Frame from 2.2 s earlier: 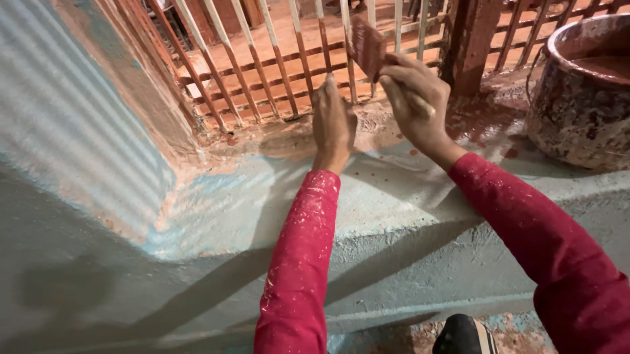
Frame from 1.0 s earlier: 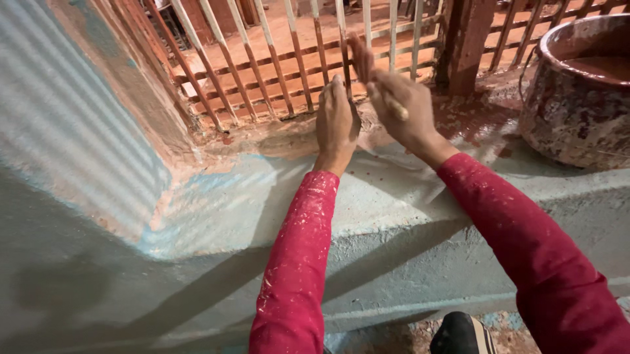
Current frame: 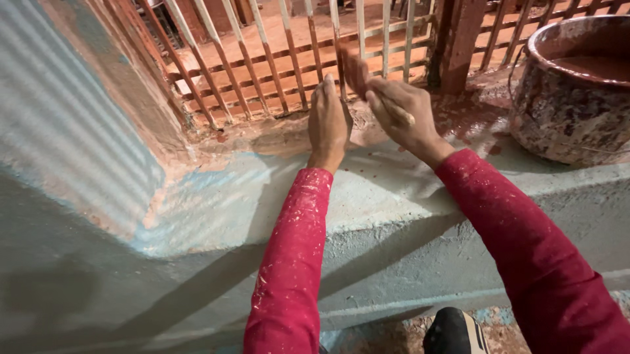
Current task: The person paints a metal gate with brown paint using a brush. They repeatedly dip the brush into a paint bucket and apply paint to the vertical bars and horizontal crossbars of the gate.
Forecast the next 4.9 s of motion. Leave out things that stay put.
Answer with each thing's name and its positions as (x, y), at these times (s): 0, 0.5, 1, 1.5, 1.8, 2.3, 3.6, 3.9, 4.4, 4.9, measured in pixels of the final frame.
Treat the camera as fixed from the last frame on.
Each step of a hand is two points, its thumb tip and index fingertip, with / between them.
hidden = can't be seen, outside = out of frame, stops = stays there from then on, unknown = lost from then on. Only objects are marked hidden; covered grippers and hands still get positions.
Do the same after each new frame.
paintbrush with wooden handle: (368, 87) (373, 82) (371, 89) (362, 97) (357, 71) (342, 72) (383, 87) (389, 57) (379, 84) (386, 82)
left hand: (336, 94)/(325, 67) (336, 100)/(325, 68) (336, 101)/(325, 72) (331, 98)/(323, 70) (333, 102)/(321, 70) (327, 102)/(317, 72) (331, 99)/(322, 75) (330, 96)/(326, 69) (338, 83)/(328, 55) (366, 80)/(353, 56)
right hand: (372, 92)/(370, 84) (375, 85)/(372, 76) (370, 94)/(369, 87) (363, 104)/(361, 95) (353, 79)/(355, 69) (339, 83)/(342, 74) (388, 97)/(387, 89) (391, 60)/(384, 51) (381, 90)/(376, 80) (389, 84)/(385, 73)

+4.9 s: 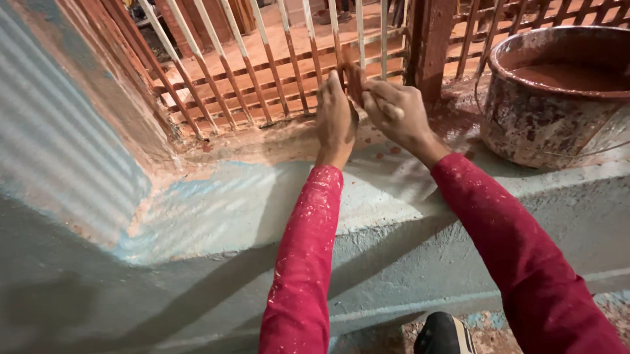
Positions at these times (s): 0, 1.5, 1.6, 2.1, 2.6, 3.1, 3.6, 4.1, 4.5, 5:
paintbrush with wooden handle: (363, 91) (377, 87) (378, 95) (384, 86) (383, 78) (379, 88) (399, 83) (398, 80) (403, 77) (388, 79)
left hand: (346, 90)/(332, 67) (348, 101)/(339, 73) (352, 109)/(339, 77) (350, 98)/(342, 70) (350, 100)/(342, 72) (347, 103)/(340, 75) (365, 98)/(355, 64) (372, 94)/(361, 64) (373, 104)/(360, 72) (375, 98)/(361, 71)
right hand: (366, 94)/(362, 83) (380, 84)/(376, 82) (378, 93)/(375, 90) (385, 83)/(379, 80) (389, 89)/(386, 76) (382, 84)/(378, 81) (400, 76)/(396, 71) (400, 75)/(397, 71) (402, 76)/(400, 72) (391, 83)/(392, 72)

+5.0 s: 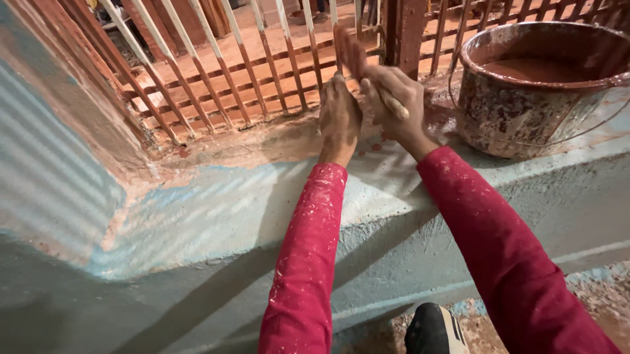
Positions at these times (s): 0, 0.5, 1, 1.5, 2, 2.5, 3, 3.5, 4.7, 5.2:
paintbrush with wooden handle: (364, 75) (365, 77) (369, 85) (381, 81) (381, 83) (377, 83) (369, 89) (386, 80) (348, 88) (351, 72)
left hand: (354, 95)/(338, 68) (353, 102)/(337, 70) (350, 106)/(333, 71) (346, 109)/(336, 72) (345, 112)/(333, 71) (342, 102)/(329, 70) (334, 93)/(325, 72) (321, 98)/(306, 73) (312, 105)/(298, 79) (314, 100)/(298, 79)
right hand: (368, 79)/(368, 68) (365, 84)/(364, 75) (369, 84)/(367, 82) (384, 75)/(382, 71) (387, 78)/(383, 75) (379, 79)/(376, 76) (365, 85)/(362, 80) (377, 69)/(374, 71) (344, 85)/(344, 80) (350, 83)/(350, 70)

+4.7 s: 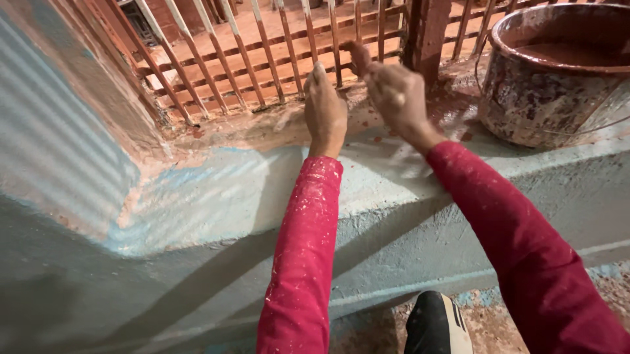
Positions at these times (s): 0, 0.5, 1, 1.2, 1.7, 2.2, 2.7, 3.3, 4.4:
paintbrush with wooden handle: (369, 71) (374, 53) (378, 48) (380, 1) outside outside outside outside outside
left hand: (329, 88)/(316, 60) (332, 83)/(316, 61) (331, 84)/(324, 56) (338, 94)/(332, 64) (337, 39)/(322, 12) (342, 10)/outside (337, 15)/outside outside outside
right hand: (365, 68)/(365, 63) (372, 65)/(373, 51) (377, 61)/(374, 56) (382, 7)/(378, 6) (391, 3)/outside outside outside outside outside

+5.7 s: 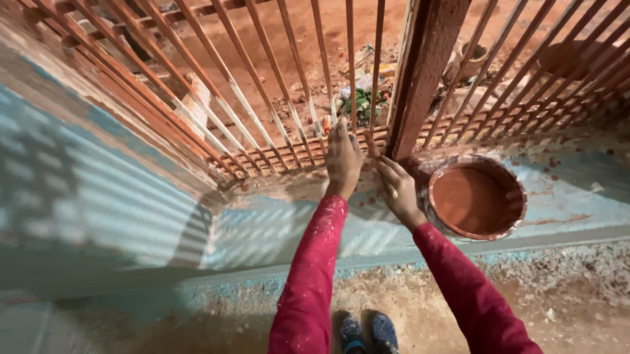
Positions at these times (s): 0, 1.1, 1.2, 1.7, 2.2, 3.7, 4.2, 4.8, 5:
paintbrush with wooden handle: (376, 155) (355, 135) (349, 130) (342, 141) (339, 149) (341, 153) (327, 142) (324, 132) (324, 144)
left hand: (354, 136)/(341, 116) (337, 133)/(323, 115) (333, 133)/(319, 113) (325, 126)/(314, 105) (328, 127)/(314, 103) (325, 137)/(316, 120) (316, 134)/(309, 118) (307, 135)/(302, 118) (307, 129)/(298, 113)
right hand: (377, 172)/(375, 160) (359, 158)/(360, 146) (349, 149)/(351, 140) (339, 156)/(340, 144) (340, 161)/(342, 152) (342, 175)/(344, 164) (332, 164)/(334, 152) (326, 157)/(329, 145) (325, 160)/(326, 150)

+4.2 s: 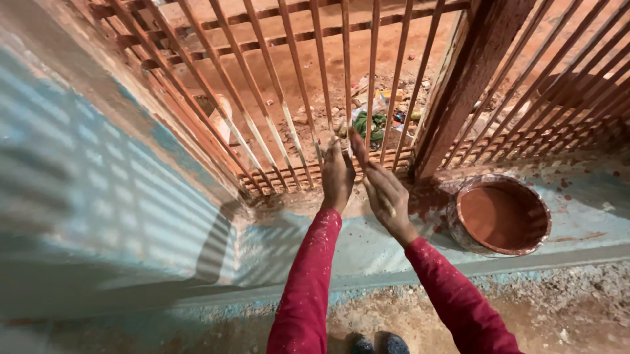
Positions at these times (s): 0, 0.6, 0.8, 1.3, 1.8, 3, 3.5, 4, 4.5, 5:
paintbrush with wooden handle: (364, 161) (363, 151) (361, 163) (356, 167) (355, 166) (358, 174) (356, 176) (357, 180) (357, 175) (351, 159)
left hand: (346, 154)/(339, 139) (339, 155)/(334, 139) (339, 149)/(331, 134) (338, 148)/(329, 133) (338, 150)/(330, 133) (338, 158)/(328, 142) (335, 157)/(325, 140) (330, 153)/(322, 138) stops
right hand: (368, 182)/(370, 171) (364, 175)/(367, 164) (361, 178)/(362, 169) (358, 180)/(359, 171) (354, 184)/(356, 174) (357, 194)/(358, 182) (353, 195)/(353, 184) (360, 203)/(354, 192) (357, 195)/(355, 185) (351, 179)/(351, 168)

